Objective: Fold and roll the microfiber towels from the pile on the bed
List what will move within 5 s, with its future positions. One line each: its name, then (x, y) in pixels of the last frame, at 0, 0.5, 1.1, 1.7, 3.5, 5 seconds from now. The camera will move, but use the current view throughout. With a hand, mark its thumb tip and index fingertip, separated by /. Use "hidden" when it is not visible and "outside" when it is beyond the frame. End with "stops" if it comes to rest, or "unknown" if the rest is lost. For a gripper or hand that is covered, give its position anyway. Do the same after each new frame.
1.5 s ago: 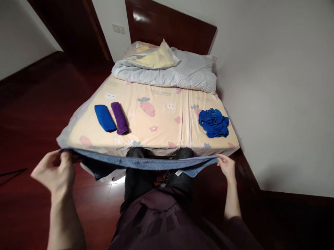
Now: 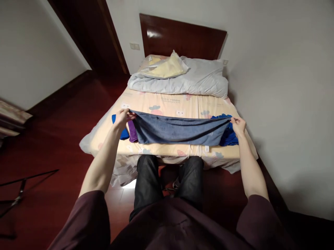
gray-blue microfiber towel: (176, 131) (174, 120) (177, 137) (175, 138) (172, 136) (172, 137)
left hand: (130, 107)/(130, 110) (132, 125)/(129, 127) (140, 152)/(138, 151) (138, 140)/(141, 137) (141, 119)/(137, 118) (133, 148)/(133, 146)
right hand: (229, 116)/(230, 119) (221, 132)/(222, 132) (216, 155)/(214, 154) (214, 149)/(211, 145) (207, 124)/(208, 125) unknown

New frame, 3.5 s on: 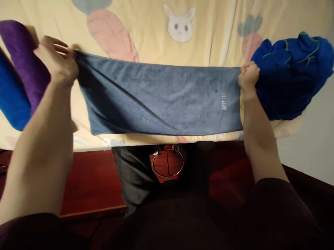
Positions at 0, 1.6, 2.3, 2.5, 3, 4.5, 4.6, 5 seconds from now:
gray-blue microfiber towel: (166, 99) (166, 104) (161, 107) (163, 108) (164, 108) (164, 112) stops
left hand: (75, 55)/(61, 50) (87, 142)/(89, 136) (127, 119)/(118, 104) (119, 118)/(106, 103) (111, 118)/(101, 105) (92, 74)/(92, 62) (95, 78)/(95, 65) (84, 60)/(86, 58)

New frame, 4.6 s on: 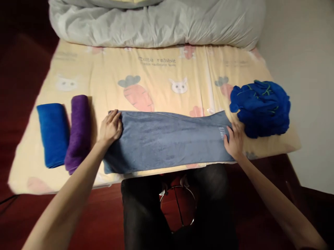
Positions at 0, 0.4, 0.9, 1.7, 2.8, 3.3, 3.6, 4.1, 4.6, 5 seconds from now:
gray-blue microfiber towel: (171, 141) (171, 142) (168, 139) (167, 137) (174, 133) (171, 134) (170, 135) stops
left hand: (122, 120)/(123, 112) (116, 110)/(117, 109) unknown
right hand: (225, 134)/(227, 125) (217, 114)/(215, 114) (220, 104)/(218, 108) (215, 110)/(218, 104) (240, 161)/(232, 152) (236, 165)/(234, 152) (234, 166)/(235, 153) (228, 157)/(224, 148) (178, 133)/(177, 135) (171, 110)/(170, 110)

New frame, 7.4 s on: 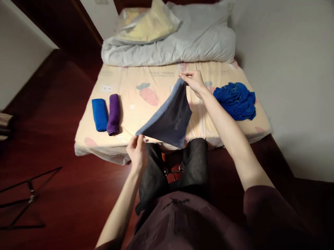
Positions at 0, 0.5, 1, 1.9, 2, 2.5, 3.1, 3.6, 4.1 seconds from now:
gray-blue microfiber towel: (168, 122) (157, 103) (158, 104) (173, 121) (172, 118) (161, 75) (167, 124) stops
left hand: (142, 133)/(142, 136) (82, 84)/(88, 86) (78, 68)/(75, 71) (124, 92)/(117, 88) (128, 87)/(123, 84) (112, 63)/(104, 56) (148, 141)/(145, 139) (147, 143)/(144, 141) (149, 137)/(145, 136)
right hand: (174, 74)/(178, 77) (193, 70)/(196, 66) (212, 69)/(216, 67) (218, 99)/(224, 94) (212, 93)/(218, 89) (196, 72)/(202, 63) (188, 137)/(189, 134) (192, 139)/(194, 137) (188, 136)/(192, 134)

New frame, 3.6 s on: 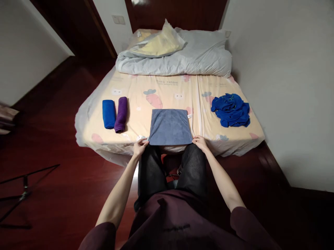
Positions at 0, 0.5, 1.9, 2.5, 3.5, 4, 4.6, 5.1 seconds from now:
gray-blue microfiber towel: (170, 127) (170, 127) (170, 129) (170, 122) (170, 120) (170, 121) (169, 120) (170, 124)
left hand: (150, 141)/(147, 140) (153, 136)/(149, 135) (154, 110)/(153, 110) (156, 104)/(155, 103) (153, 133)/(152, 129) (149, 136)/(149, 137) (150, 134)/(148, 136) (152, 106)/(152, 105)
right hand: (192, 141)/(193, 139) (188, 137)/(192, 136) (183, 111)/(184, 111) (183, 103)/(182, 102) (186, 135)/(187, 128) (188, 136)/(188, 131) (185, 131)/(183, 127) (181, 105)/(181, 103)

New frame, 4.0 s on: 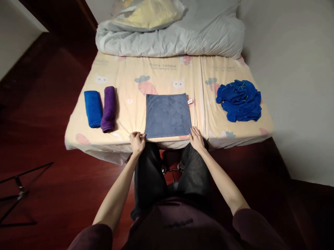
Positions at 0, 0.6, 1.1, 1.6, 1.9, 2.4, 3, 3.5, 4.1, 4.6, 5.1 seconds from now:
left hand: (144, 134)/(144, 136) (145, 132)/(144, 134) (147, 97)/(147, 96) (148, 94)/(147, 95) (149, 96)/(149, 97) (148, 93)/(147, 95) (157, 107)/(153, 101) (152, 139)/(148, 130) (146, 144)/(148, 136) (147, 142)/(148, 134) (146, 141)/(147, 136)
right hand: (190, 134)/(189, 128) (186, 129)/(184, 123) (181, 95)/(181, 93) (182, 94)/(183, 95) (182, 93)/(183, 94) (182, 92)/(183, 94) (176, 105)/(177, 99) (188, 134)/(187, 127) (193, 136)/(190, 131) stops

